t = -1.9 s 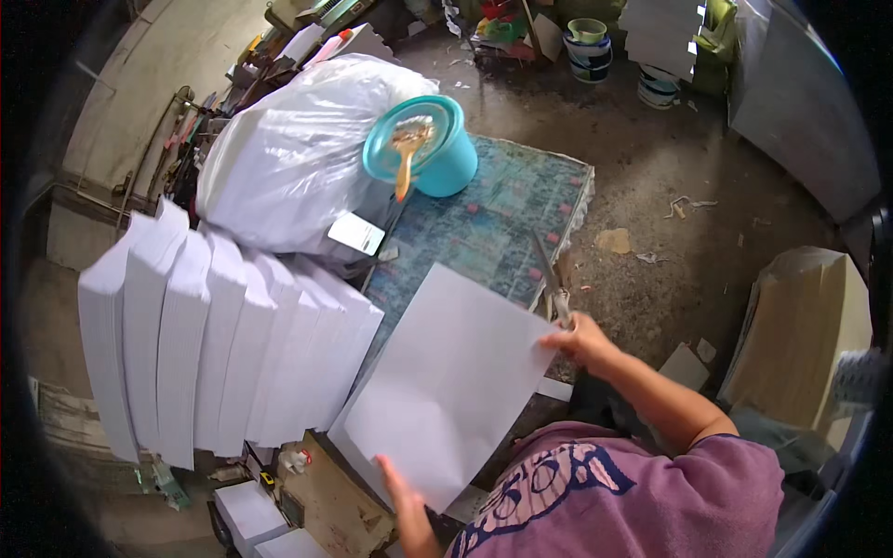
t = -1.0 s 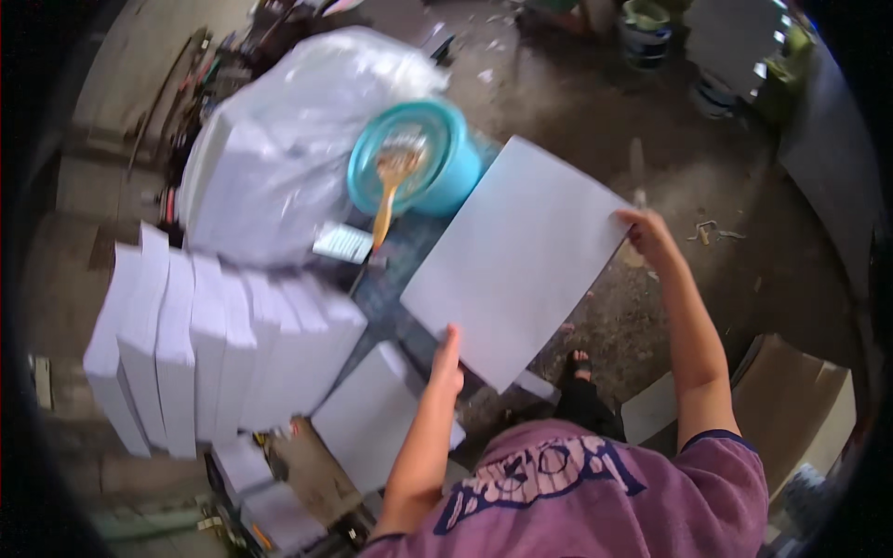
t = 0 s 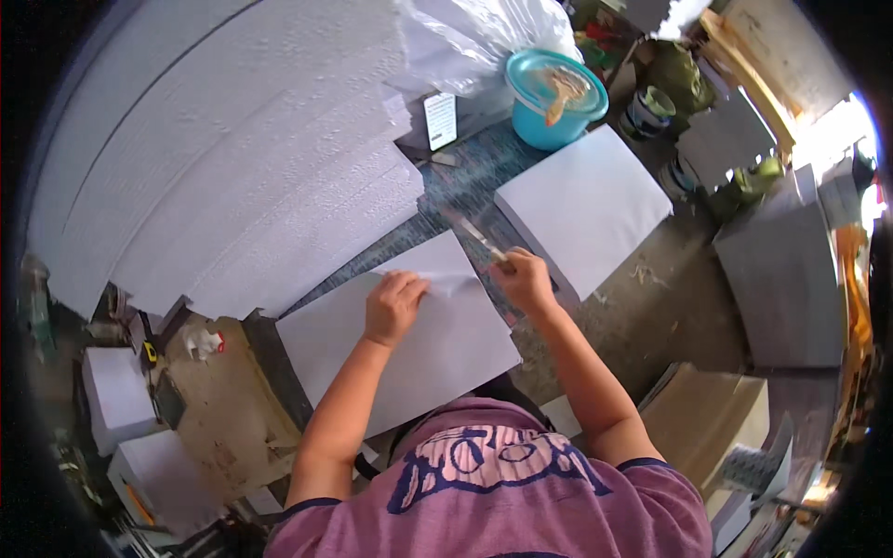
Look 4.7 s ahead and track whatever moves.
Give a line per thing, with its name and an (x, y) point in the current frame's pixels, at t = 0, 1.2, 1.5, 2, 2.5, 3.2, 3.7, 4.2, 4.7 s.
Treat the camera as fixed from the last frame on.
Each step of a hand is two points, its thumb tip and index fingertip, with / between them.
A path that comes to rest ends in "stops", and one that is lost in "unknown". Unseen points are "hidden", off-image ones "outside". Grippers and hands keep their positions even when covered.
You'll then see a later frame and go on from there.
long knife with pale handle: (477, 236) (496, 190) (481, 203) (436, 233) (443, 233) (485, 217) (432, 234) (439, 222) hidden
stack of white paper: (405, 338) (393, 343) (385, 343) (389, 345) (384, 344) (391, 345) (394, 346) (404, 349) (420, 333)
left hand: (423, 289)/(426, 285) (441, 263)/(438, 254) (430, 295)/(437, 287) (426, 321)/(432, 312) (428, 315)/(429, 309) (424, 307)/(436, 302) (416, 328)/(421, 322) (419, 310)/(435, 302) (429, 285)/(447, 272)
right hand: (494, 268)/(503, 269) (487, 240)/(491, 241) (493, 244)/(497, 240) (458, 274)/(463, 266) (454, 286)/(447, 269) (489, 247)/(491, 243) (458, 276)/(461, 271) (446, 277)/(444, 264) (667, 324)/(649, 322)

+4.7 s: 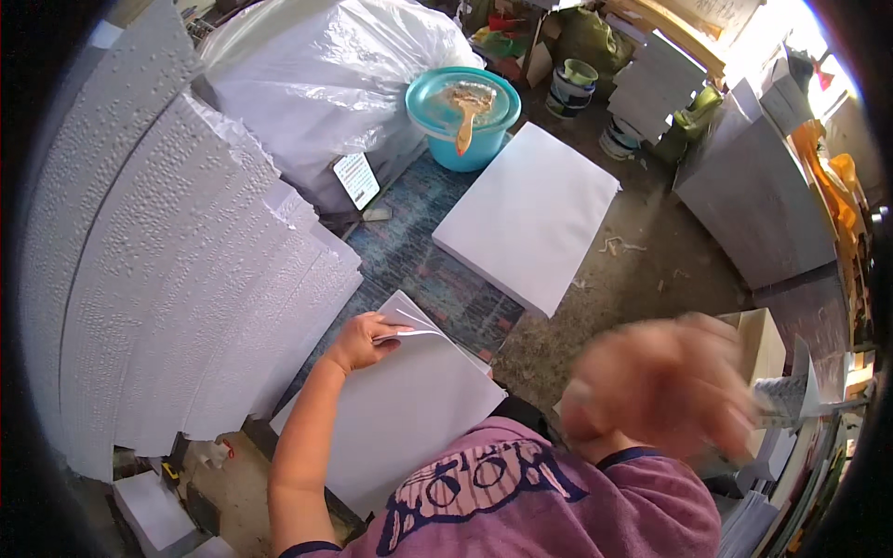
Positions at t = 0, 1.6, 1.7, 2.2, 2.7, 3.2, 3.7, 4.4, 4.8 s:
long knife with pale handle: hidden (363, 301) (369, 281) (459, 338) (520, 383) (448, 481) (475, 445) hidden hidden
stack of white paper: (391, 407) (379, 429) (378, 427) (388, 411) (389, 404) (385, 405) (379, 409) (385, 399) (383, 403)
left hand: (386, 354)/(398, 336) (386, 409)/(393, 402) (384, 396)/(396, 389) (381, 342)/(388, 334) (390, 322)/(392, 309) (390, 310)/(391, 297) (383, 323)/(386, 309) (386, 312)/(387, 302) (388, 311)/(383, 287)
right hand: (602, 383)/(582, 384) (401, 350)/(392, 336) (399, 341)/(392, 327) (491, 339)/(494, 341) (544, 372)/(553, 368) (469, 490)/(472, 487) (495, 445)/(511, 447) (504, 437)/(508, 432) (433, 548)/(429, 546)

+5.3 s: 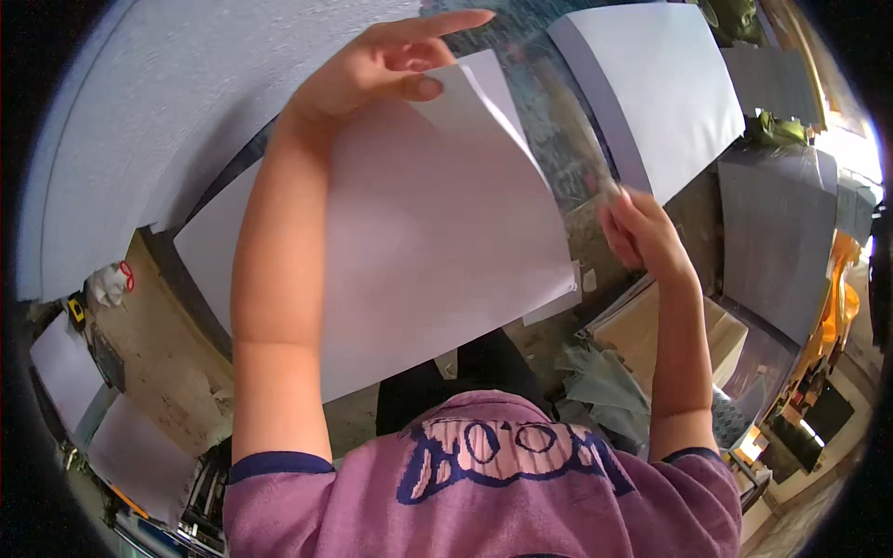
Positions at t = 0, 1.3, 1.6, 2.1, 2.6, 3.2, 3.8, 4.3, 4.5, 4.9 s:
long knife with pale handle: (583, 146) (475, 381) hidden hidden hidden (559, 121) (499, 270) (482, 80) (376, 56) (405, 95)
stack of white paper: (391, 230) (397, 229) (411, 231) (394, 230) (400, 227) (435, 243) (432, 218) (437, 229) (425, 238) (423, 248)
left hand: (447, 91)/(486, 36) (455, 77)/(473, 19) (444, 96)/(465, 61) (467, 72)/(488, 36) (469, 72)/(484, 38) (434, 109)/(436, 71) (433, 100)/(429, 72) (401, 134)/(415, 94) (398, 166)/(425, 113) (411, 203)/(433, 148)
right hand: (612, 211)/(605, 237) (537, 359)/(547, 362) (580, 226)/(592, 245) (449, 380)/(442, 368) (411, 422)/(417, 412) (581, 198)/(581, 214) (529, 292)/(528, 240) (537, 144)/(535, 140) (459, 101)/(453, 93) (447, 138)/(459, 134)

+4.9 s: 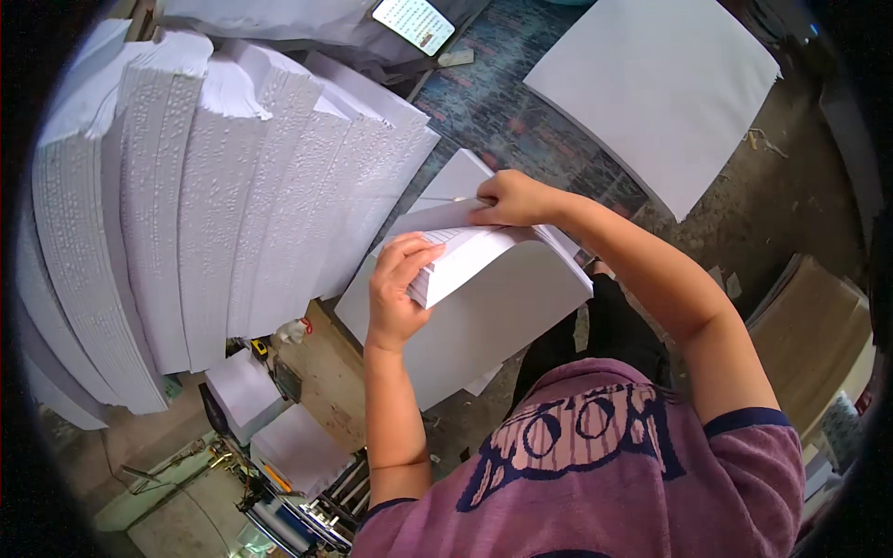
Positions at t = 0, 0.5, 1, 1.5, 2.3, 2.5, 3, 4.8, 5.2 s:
long knife with pale handle: (444, 199) (442, 202) (382, 188) (572, 249) hidden hidden hidden (407, 161) (488, 103)
stack of white paper: (467, 300) (465, 309) (460, 304) (468, 300) (471, 270) (472, 272) (469, 277) (475, 292) (471, 285)
left hand: (446, 277)/(441, 247) (449, 303)/(439, 273) (435, 269)/(425, 241) (425, 241)/(423, 217) (469, 155)/(451, 153) (470, 154)/(452, 153) (462, 168)/(447, 159) (440, 258)/(430, 236) (455, 210)/(444, 180)
right hand: (480, 220)/(494, 211) (465, 236)/(470, 226) (437, 234)/(436, 215) (600, 248)/(608, 253) (540, 379)/(539, 373) (487, 413)/(487, 412) (510, 409)/(517, 403) (465, 216)/(466, 203) (520, 164)/(519, 158)

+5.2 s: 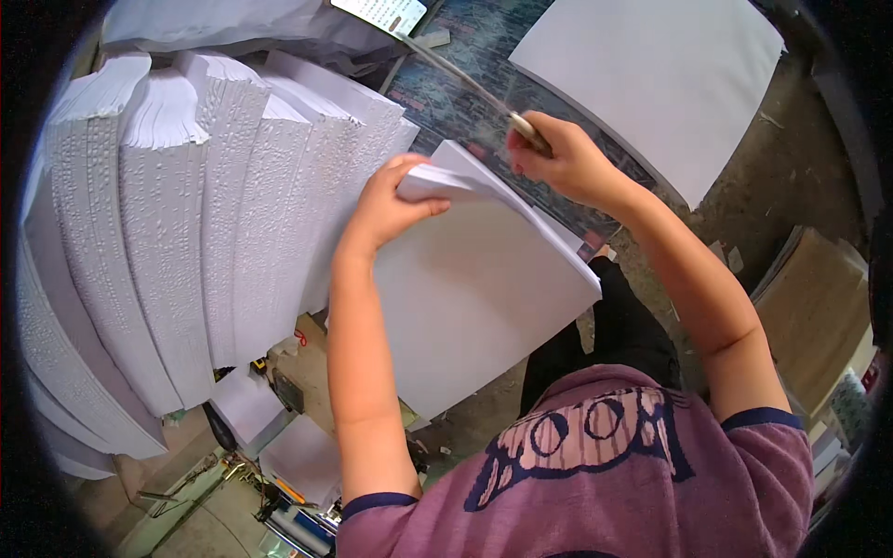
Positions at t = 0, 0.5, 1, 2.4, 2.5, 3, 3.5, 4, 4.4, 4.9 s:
long knife with pale handle: (472, 86) (482, 125) (404, 173) (525, 176) (533, 209) (622, 272) (598, 244) (569, 214) (543, 189) (632, 282)
stack of white paper: (467, 290) (476, 286) (472, 289) (459, 296) (461, 294) (462, 277) (452, 269) (454, 277) (453, 281) (447, 265)
left hand: (443, 209)/(429, 176) (437, 231)/(428, 197) (432, 256)/(428, 223) (423, 247)/(424, 209) (418, 250)/(420, 211) (445, 159)/(434, 162) (451, 146)/(437, 155) (423, 150)/(429, 147) (336, 177)/(414, 172) (445, 156)/(436, 148)
right hand: (513, 154)/(512, 147) (509, 152)/(513, 147) (467, 186)/(472, 173) (582, 202)/(582, 199) (584, 218)/(588, 218) (658, 268)/(666, 269) (586, 359)/(587, 355) (509, 427)/(505, 421) (594, 227)/(603, 248) (652, 289)/(666, 292)

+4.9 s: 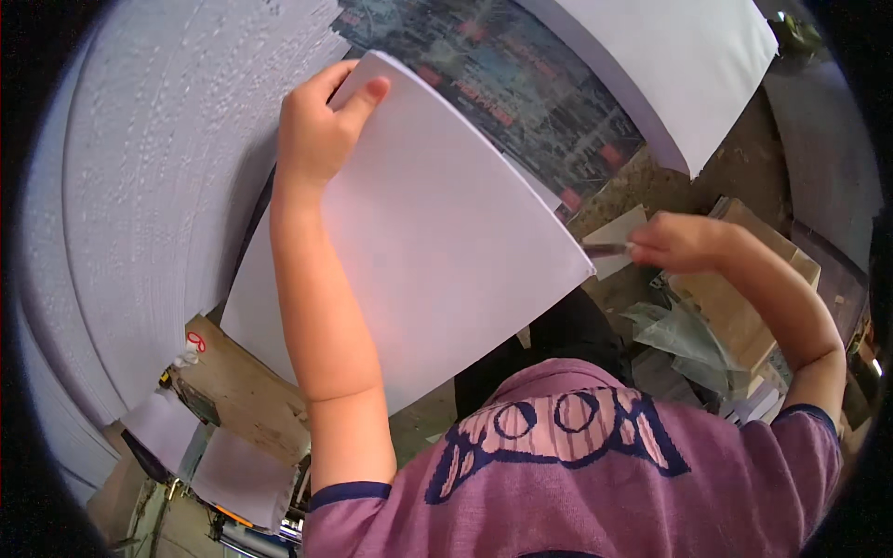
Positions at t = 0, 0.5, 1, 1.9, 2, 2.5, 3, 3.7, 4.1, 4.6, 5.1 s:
long knife with pale handle: (603, 250) (596, 245) (586, 238) (823, 127) (831, 117) outside (775, 43) (708, 173) (408, 99) (444, 101) (526, 68)
stack of white paper: (407, 237) (400, 244) (390, 289) (649, 223) (682, 192) (682, 21) (687, 22) (695, 22) stops
stack of white paper: hidden hidden hidden (315, 390) (315, 390) (315, 390) (315, 390) (399, 319) (359, 335) (344, 348) (362, 305)
left hand: (392, 77)/(373, 72) (395, 70)/(373, 72) (382, 118)/(356, 87) (354, 372)/(344, 333) (370, 356)/(361, 318) (591, 106)/(566, 112) (557, 101)/(539, 109) (372, 146)/(366, 123) (388, 199)/(391, 195) (396, 163)/(380, 154) (385, 166)/(393, 147)
right hand: (630, 259)/(641, 261) (446, 412)/(438, 408) (590, 313)/(611, 297) (796, 237)/(786, 192) (807, 216)/(799, 173) (744, 34)/(738, 29) (769, 45)/(764, 42) (698, 170)/(694, 167) (500, 108)/(485, 100) (433, 140)/(411, 113) (506, 76)/(510, 74)

